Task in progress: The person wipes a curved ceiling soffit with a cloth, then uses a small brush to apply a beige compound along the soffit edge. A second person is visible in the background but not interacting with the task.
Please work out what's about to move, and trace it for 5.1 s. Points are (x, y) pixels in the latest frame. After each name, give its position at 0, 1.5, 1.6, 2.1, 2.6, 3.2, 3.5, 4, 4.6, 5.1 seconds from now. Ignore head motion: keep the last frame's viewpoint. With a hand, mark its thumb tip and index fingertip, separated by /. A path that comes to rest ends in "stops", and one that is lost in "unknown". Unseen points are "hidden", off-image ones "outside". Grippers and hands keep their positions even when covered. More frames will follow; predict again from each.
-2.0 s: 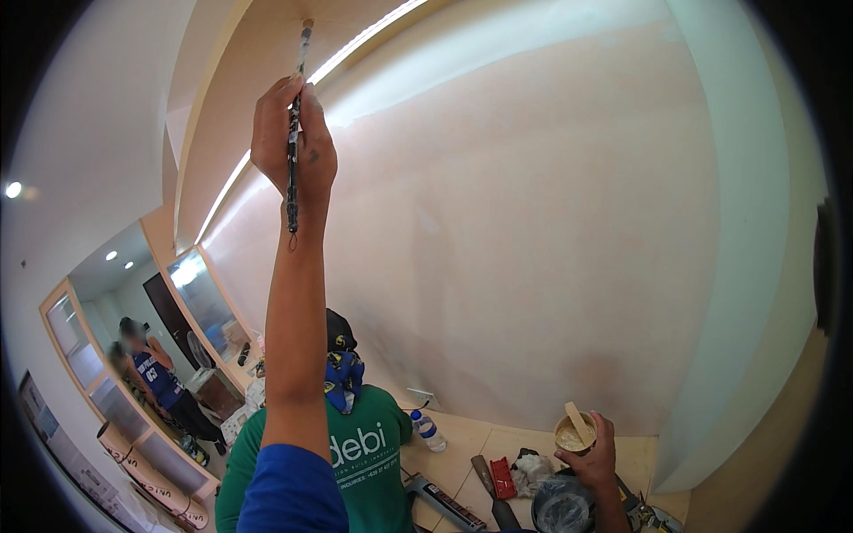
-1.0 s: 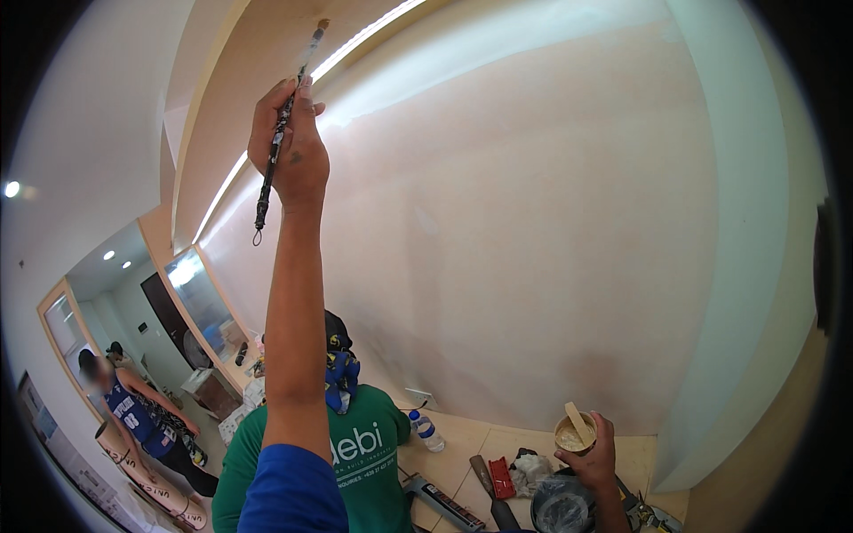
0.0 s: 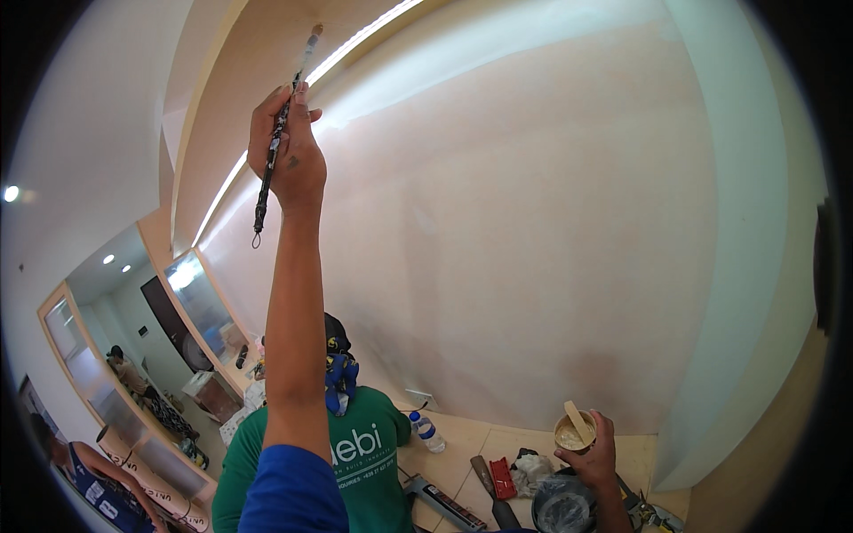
thin black-handled paintbrush: (280, 125) (285, 115) (286, 119) (290, 116) (289, 120) (285, 120) (299, 109) (308, 112) (329, 145) (282, 131)
left hand: (299, 94)/(294, 89) (305, 84)/(300, 79) (307, 87)/(302, 83) (311, 85)/(306, 82) (311, 86)/(307, 86) (309, 85)/(305, 82) (318, 82)/(314, 77) (323, 82)/(319, 76) (351, 116)/(346, 113) (299, 101)/(298, 99)

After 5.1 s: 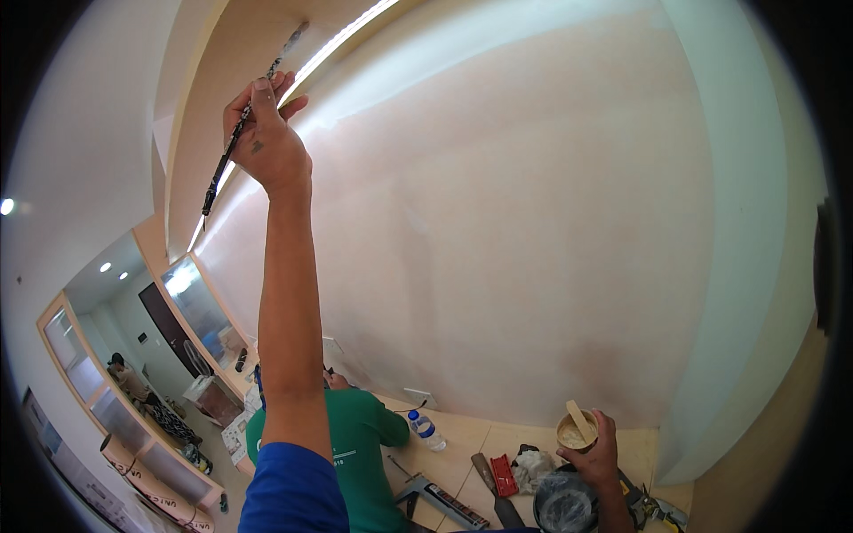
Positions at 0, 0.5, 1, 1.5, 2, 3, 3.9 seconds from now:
thin black-handled paintbrush: (245, 115) (242, 113) (278, 108) (253, 101) (276, 100) (265, 98) (270, 88)
left hand: (260, 83)/(260, 82) (262, 78)/(263, 80) (298, 74)/(298, 77) (274, 67)/(272, 66) (297, 71)/(293, 70) (284, 66)/(279, 60) (288, 57)/(283, 53)

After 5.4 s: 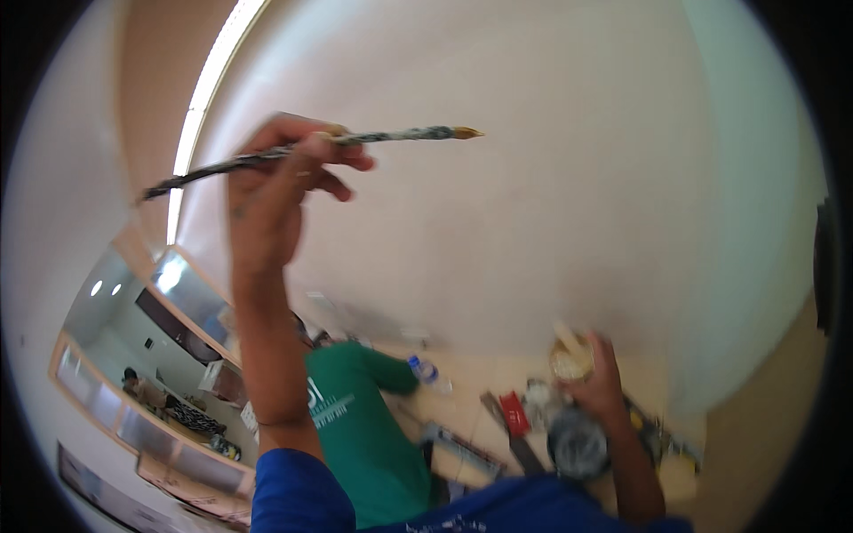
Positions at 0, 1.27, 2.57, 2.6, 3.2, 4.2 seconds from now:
thin black-handled paintbrush: (309, 147) (487, 306) (201, 89) (203, 87) (194, 89) (221, 80)
small can of beige compound with stir stick: (572, 360) (555, 346) (569, 350) stops
left hand: (315, 135)/(331, 137) (511, 331)/(513, 328) (196, 71)/(204, 53) (197, 71)/(204, 54) (190, 73)/(195, 56) (224, 58)/(222, 41)
right hand: (556, 383)/(587, 332) (544, 375)/(568, 316) (553, 378)/(584, 323) stops

